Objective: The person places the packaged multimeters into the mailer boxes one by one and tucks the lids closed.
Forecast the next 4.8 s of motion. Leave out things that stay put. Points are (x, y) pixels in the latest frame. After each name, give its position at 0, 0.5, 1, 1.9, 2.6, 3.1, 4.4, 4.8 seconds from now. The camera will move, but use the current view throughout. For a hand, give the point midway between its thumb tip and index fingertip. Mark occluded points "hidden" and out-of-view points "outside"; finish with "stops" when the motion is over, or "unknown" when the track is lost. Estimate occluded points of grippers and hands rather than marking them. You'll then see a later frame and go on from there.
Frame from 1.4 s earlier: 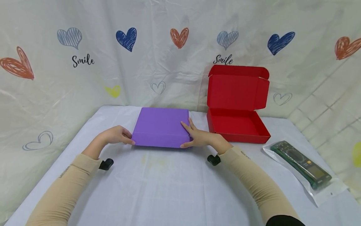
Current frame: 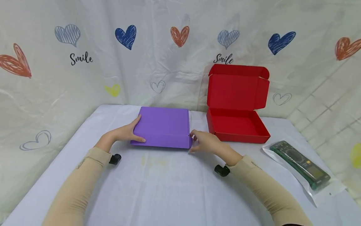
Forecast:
right hand: (195, 145) (195, 145) (194, 146) (194, 148) (194, 142) (189, 136) (182, 132) (183, 132)

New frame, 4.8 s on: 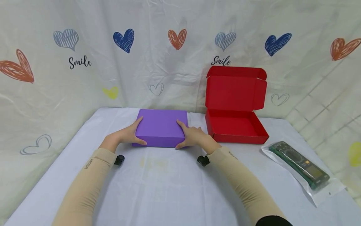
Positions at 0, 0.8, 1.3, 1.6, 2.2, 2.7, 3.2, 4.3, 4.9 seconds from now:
left hand: (149, 129) (148, 129) (147, 130) (146, 130) (146, 130) (146, 130) (146, 129) (145, 121) (160, 115)
right hand: (181, 134) (183, 134) (183, 134) (185, 133) (184, 133) (185, 133) (185, 133) (190, 136) (201, 128)

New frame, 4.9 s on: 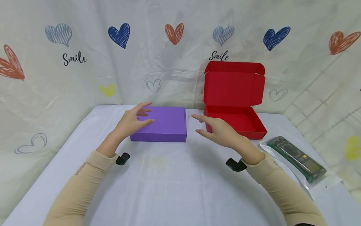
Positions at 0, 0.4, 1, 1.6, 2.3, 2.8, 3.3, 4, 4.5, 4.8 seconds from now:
multimeter in plastic bag: (297, 161) (297, 161) (297, 161) (297, 161) (297, 161) (297, 161) (298, 160) (296, 160) (297, 158) (300, 153)
left hand: (157, 112) (169, 108) (190, 97) (205, 100) (218, 111) unknown
right hand: (199, 125) (216, 117) (256, 101) (290, 111) (286, 136) (288, 143) (290, 150) (289, 151) (290, 150) (293, 144)

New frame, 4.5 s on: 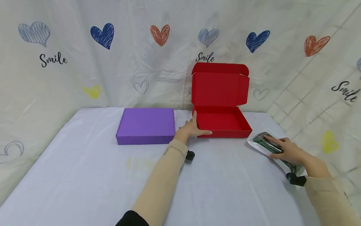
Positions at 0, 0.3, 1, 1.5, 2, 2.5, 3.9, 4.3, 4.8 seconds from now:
multimeter in plastic bag: (279, 154) (282, 149) (284, 136) (276, 128) (263, 123) (251, 119) (227, 111) (222, 110) (222, 112)
right hand: (274, 146) (276, 140) (279, 131) (271, 125) (258, 121) (248, 118) (223, 113) (218, 113) (219, 116)

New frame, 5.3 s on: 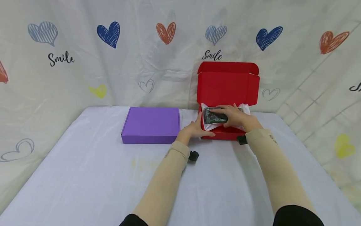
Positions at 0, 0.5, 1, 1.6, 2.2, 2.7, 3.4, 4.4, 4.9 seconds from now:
multimeter in plastic bag: (226, 117) (225, 121) (224, 124) (223, 126) stops
left hand: (212, 122) (212, 122) (212, 123) (211, 122) (211, 119) (205, 109) (197, 98) (204, 101) (205, 104)
right hand: (222, 119) (222, 122) (221, 126) (219, 126) (218, 127) (220, 123) (264, 100) (268, 104) (266, 106)

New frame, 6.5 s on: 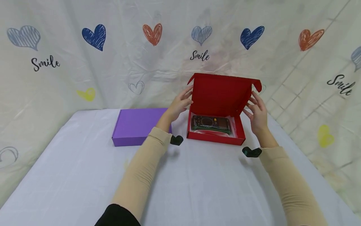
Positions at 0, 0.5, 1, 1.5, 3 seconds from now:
red mailer box: (219, 115) (218, 115) (218, 117) (218, 118) (217, 122)
left hand: (198, 93) (196, 98) (196, 104) (196, 107) (193, 104)
right hand: (256, 96) (254, 100) (255, 105) (255, 108) (259, 112)

